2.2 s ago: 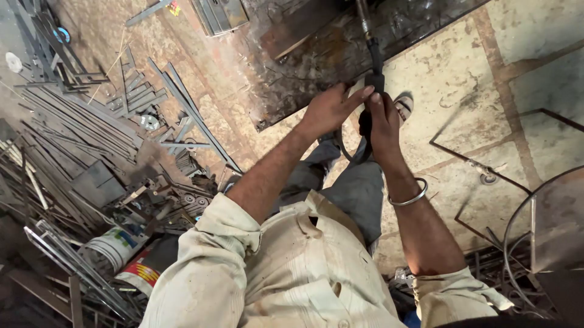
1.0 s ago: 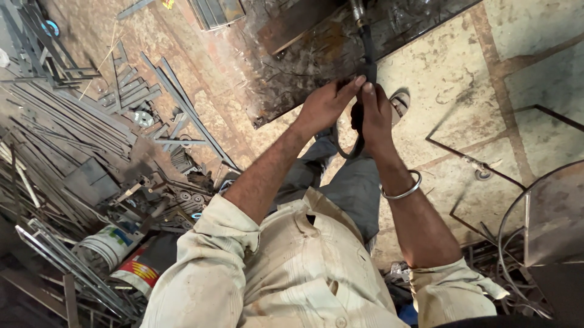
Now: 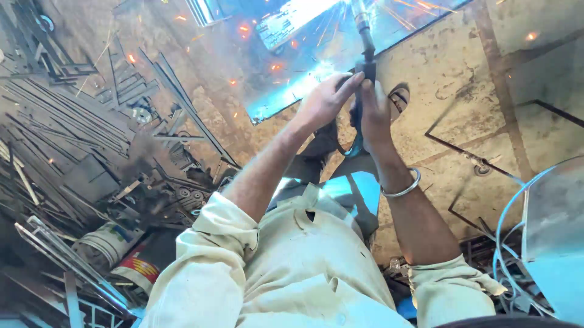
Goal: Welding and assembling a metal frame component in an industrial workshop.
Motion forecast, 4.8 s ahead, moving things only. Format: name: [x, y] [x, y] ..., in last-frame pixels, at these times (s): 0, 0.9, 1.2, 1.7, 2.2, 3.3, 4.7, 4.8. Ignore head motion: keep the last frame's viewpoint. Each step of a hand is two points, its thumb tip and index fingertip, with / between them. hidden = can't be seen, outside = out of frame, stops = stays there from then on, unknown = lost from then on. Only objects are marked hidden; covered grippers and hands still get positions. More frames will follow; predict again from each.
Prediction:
black welding torch: [367, 75] [370, 75] [370, 73] [371, 74] [370, 70] [373, 70] [384, 72] [382, 71]
left hand: [360, 78]/[361, 84] [363, 82]/[359, 83] [360, 80]/[357, 80] [364, 81]/[355, 81] [360, 80]/[350, 74] [364, 78]/[356, 75] [368, 75]/[346, 71] [367, 76]/[345, 71]
right hand: [369, 82]/[356, 88] [372, 83]/[356, 86] [371, 83]/[360, 91] [375, 82]/[360, 93] [373, 80]/[361, 91] [377, 79]/[364, 93] [391, 75]/[377, 85] [389, 74]/[374, 86]

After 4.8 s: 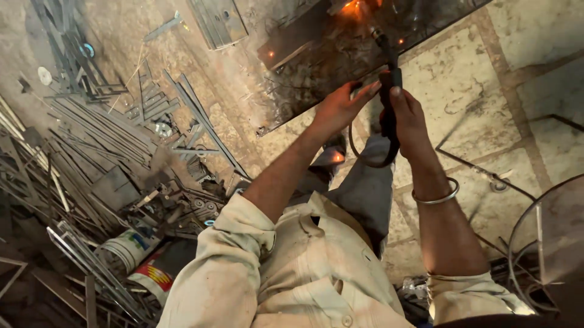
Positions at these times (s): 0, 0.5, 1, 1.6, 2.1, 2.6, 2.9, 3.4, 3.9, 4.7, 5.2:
black welding torch: [391, 84] [359, 76] [334, 73] [331, 72] [330, 70] [329, 68] [327, 67] [326, 69] [349, 74] hidden outside
left hand: [375, 88]/[355, 83] [348, 81]/[339, 79] [326, 82]/[319, 80] [325, 81]/[326, 85] [321, 80]/[315, 78] [320, 80]/[312, 75] [319, 79]/[309, 75] [319, 81]/[312, 77] [324, 71]/[317, 66] [327, 33]/[330, 15] [258, 77]/[260, 53]
right hand: [396, 86]/[382, 98] [362, 77]/[357, 89] [333, 78]/[335, 90] [333, 77]/[336, 89] [330, 76]/[331, 87] [329, 74]/[333, 87] [329, 73]/[331, 86] [327, 76]/[328, 87] [351, 76]/[350, 84] unknown

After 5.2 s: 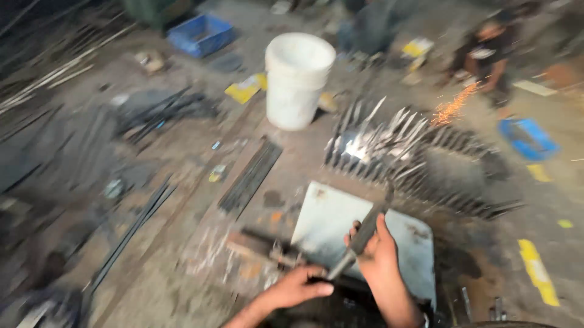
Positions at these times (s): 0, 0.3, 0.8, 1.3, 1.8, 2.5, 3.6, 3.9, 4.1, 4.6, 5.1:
black welding torch: [367, 230] [291, 214] [280, 176] [299, 171] [451, 261] [415, 316] [563, 270] [493, 252] [473, 253] [515, 272] [515, 272]
left hand: [330, 286]/[332, 275] [280, 239]/[265, 249] [276, 185]/[272, 198] [289, 183]/[290, 189] [372, 267]/[375, 262] [285, 297]/[277, 299] [282, 325]/[271, 318] outside outside [276, 228]/[265, 220] [303, 224]/[295, 221]
right hand: [383, 213]/[366, 215] [365, 223]/[346, 213] [414, 255]/[395, 249] [414, 292]/[402, 284] [399, 263]/[399, 257] outside/[400, 316] [549, 277]/[575, 275] [483, 265]/[500, 269] [473, 261]/[496, 264] [384, 247]/[379, 239] [359, 254]/[350, 248]

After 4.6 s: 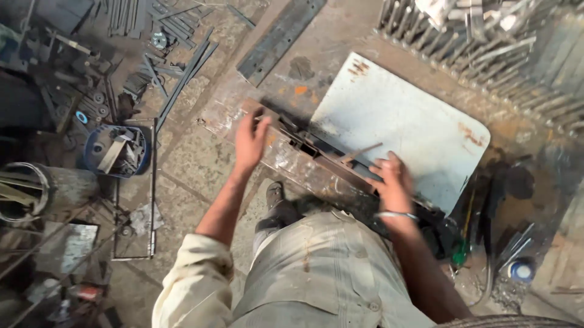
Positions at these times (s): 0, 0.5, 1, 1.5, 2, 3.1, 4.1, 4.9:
flat steel bar with two welded rods: [347, 159] [347, 159] [347, 159] [347, 159] [347, 159] [347, 159] [358, 166] [413, 134]
T-handle clamp screw: [362, 152] [362, 152] [362, 152] [362, 152] [390, 163] [385, 156] stops
small slotted steel wedge: hidden hidden hidden [326, 125] [334, 122] [274, 70] hidden hidden
left hand: [269, 120]/[261, 109] [302, 121]/[296, 117] [323, 115]/[316, 108] [327, 124]/[324, 114] [330, 122]/[330, 113] [272, 60]/[262, 69] [333, 150]/[332, 147] [386, 127]/[383, 126]
right hand: [388, 165]/[389, 155] [359, 166]/[351, 158] [429, 237]/[440, 238] [349, 192]/[368, 196] [356, 186]/[364, 185] [548, 285]/[546, 287] [372, 185]/[377, 181] [422, 153]/[427, 153]

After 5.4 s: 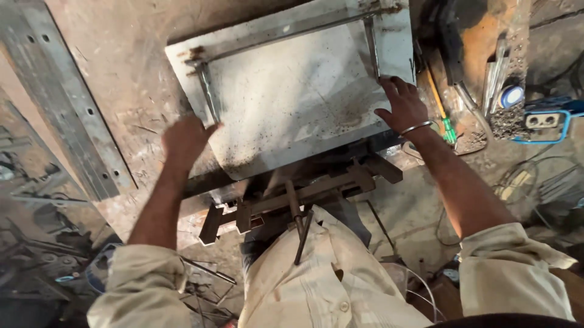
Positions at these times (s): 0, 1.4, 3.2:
flat steel bar with two welded rods: [287, 31] [316, 83] outside
left hand: [223, 128]/[200, 139] [220, 96]/[209, 97] outside
right hand: [376, 114]/[381, 79] [420, 50]/[430, 47] outside

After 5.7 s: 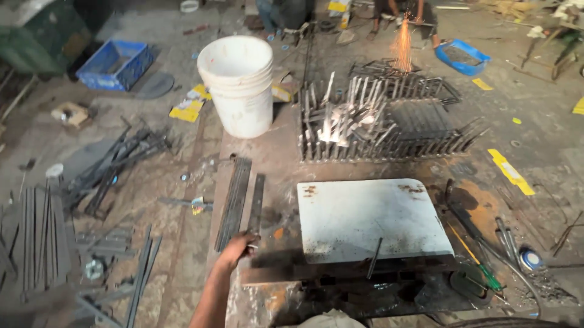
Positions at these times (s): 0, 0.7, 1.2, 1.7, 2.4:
flat steel strip with holes: [256, 206] [362, 194] [492, 281] [548, 324] [444, 275]
left hand: [255, 235]/[257, 238] [337, 266]/[330, 251] [438, 304]/[444, 279] [444, 323]/[427, 313] outside/[358, 313]

